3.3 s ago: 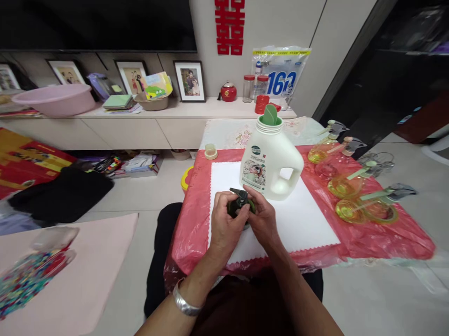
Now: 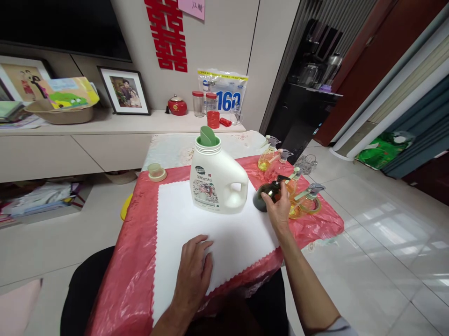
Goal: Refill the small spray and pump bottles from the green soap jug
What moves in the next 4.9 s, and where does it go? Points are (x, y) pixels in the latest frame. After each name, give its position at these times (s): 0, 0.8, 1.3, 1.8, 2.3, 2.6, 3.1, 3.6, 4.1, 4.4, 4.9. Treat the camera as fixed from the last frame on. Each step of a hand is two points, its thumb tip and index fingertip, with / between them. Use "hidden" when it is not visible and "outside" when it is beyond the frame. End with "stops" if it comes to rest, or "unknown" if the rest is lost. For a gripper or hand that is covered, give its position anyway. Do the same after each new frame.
left hand: (207, 253)/(213, 243) (206, 252)/(213, 243) (206, 252)/(212, 243) (206, 252)/(212, 243) (206, 253)/(212, 243) (206, 253)/(212, 243) (208, 252)/(214, 240) (197, 255)/(170, 221) (189, 255)/(180, 225) stops
right hand: (264, 192)/(279, 180) (260, 202)/(281, 183) (259, 200)/(279, 180) (253, 197)/(271, 181) (254, 199)/(276, 179) (257, 202)/(277, 185) (234, 242)/(237, 224) (236, 257)/(260, 224) (230, 252)/(236, 225) stops

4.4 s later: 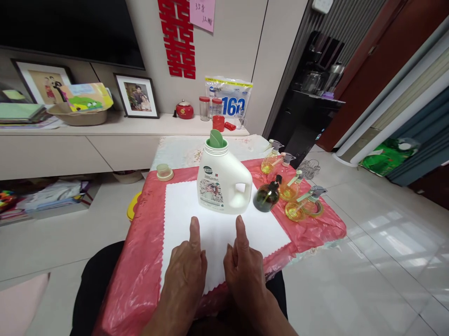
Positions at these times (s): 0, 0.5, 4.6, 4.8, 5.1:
dark green pump bottle: (266, 198) (266, 198) hidden (262, 196) (262, 151)
black pump head with tube: (278, 180) (278, 180) (139, 202) (166, 219) (170, 223)
left hand: (197, 250)/(188, 220) (197, 251)/(187, 221) (152, 207)/(156, 206) (176, 220)/(176, 218) (181, 227)/(181, 222)

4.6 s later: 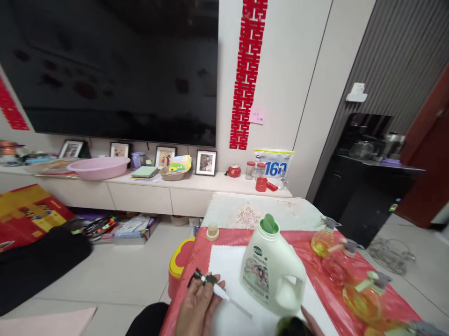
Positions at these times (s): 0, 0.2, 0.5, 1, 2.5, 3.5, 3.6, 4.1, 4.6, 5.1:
dark green pump bottle: hidden (325, 307) (317, 240) (297, 223) (294, 219) (295, 220) (295, 220) (295, 218) (295, 215) (294, 213)
black pump head with tube: (208, 281) (218, 302) (220, 308) stops
left hand: (211, 283)/(209, 278) (222, 303)/(219, 295) (225, 313)/(222, 302) stops

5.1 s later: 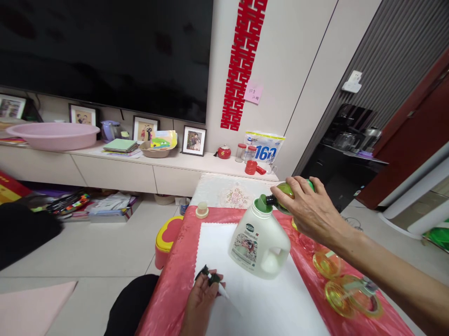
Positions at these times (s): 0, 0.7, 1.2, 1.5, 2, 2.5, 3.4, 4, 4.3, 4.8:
dark green pump bottle: (288, 195) (287, 190) (285, 187) (285, 186) (284, 186) (283, 186) (288, 267) (263, 308) (256, 312) (243, 314)
black pump head with tube: (212, 277) (212, 277) (212, 278) (212, 278) (211, 277) (211, 277) (209, 275) (198, 266) (202, 268) (219, 286)
left hand: (216, 280)/(213, 273) (216, 280)/(213, 273) (217, 280)/(213, 272) (217, 280)/(214, 273) (217, 281)/(214, 273) (217, 281)/(214, 273) (218, 276)/(214, 273) (208, 268)/(202, 263) (212, 273)/(208, 265) (230, 296)/(225, 279)
right hand: (303, 206)/(276, 190) (297, 198)/(276, 191) (289, 195)/(274, 189) (287, 194)/(274, 190) (288, 192)/(274, 189) (288, 194)/(274, 190) (293, 279)/(277, 239) (271, 328)/(256, 281) (263, 334)/(250, 282) outside/(241, 282)

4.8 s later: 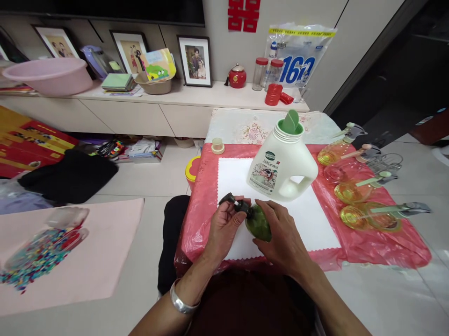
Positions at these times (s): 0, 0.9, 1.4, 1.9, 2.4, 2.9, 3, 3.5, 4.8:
dark green pump bottle: (259, 222) (255, 224) (255, 225) (255, 226) (255, 228) (254, 228) (252, 230) (249, 243) (234, 155)
black pump head with tube: (236, 203) (239, 205) (240, 203) (242, 203) (238, 209) (234, 210) (232, 211) (241, 210) (219, 122)
left hand: (246, 211)/(242, 199) (246, 215)/(243, 204) (247, 217)/(245, 203) (247, 219)/(245, 203) (251, 223)/(245, 205) (251, 223)/(241, 206) (252, 223)/(241, 208) (249, 229)/(253, 217) (228, 136)/(226, 127)
right hand: (263, 237)/(257, 202) (254, 240)/(255, 202) (253, 241)/(255, 202) (250, 242)/(255, 202) (248, 243)/(254, 203) (248, 244)/(253, 203) (248, 245)/(252, 203) (248, 268)/(248, 206) unknown

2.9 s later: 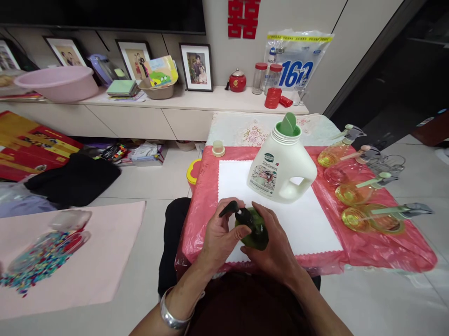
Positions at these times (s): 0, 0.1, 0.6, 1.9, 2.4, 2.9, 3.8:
dark green pump bottle: (254, 230) (252, 231) (249, 245) (234, 158) (228, 129) (225, 135) (225, 135)
black pump head with tube: (234, 211) (232, 212) (241, 211) (219, 125) (225, 109) (225, 116) (225, 116)
left hand: (250, 224)/(241, 208) (252, 224)/(241, 210) (249, 230)/(253, 218) (227, 139)/(226, 130) (228, 117)/(229, 112) (224, 127)/(218, 117) (244, 217)/(237, 208)
right hand: (248, 246)/(253, 205) (248, 247)/(252, 205) (248, 270)/(248, 208) unknown

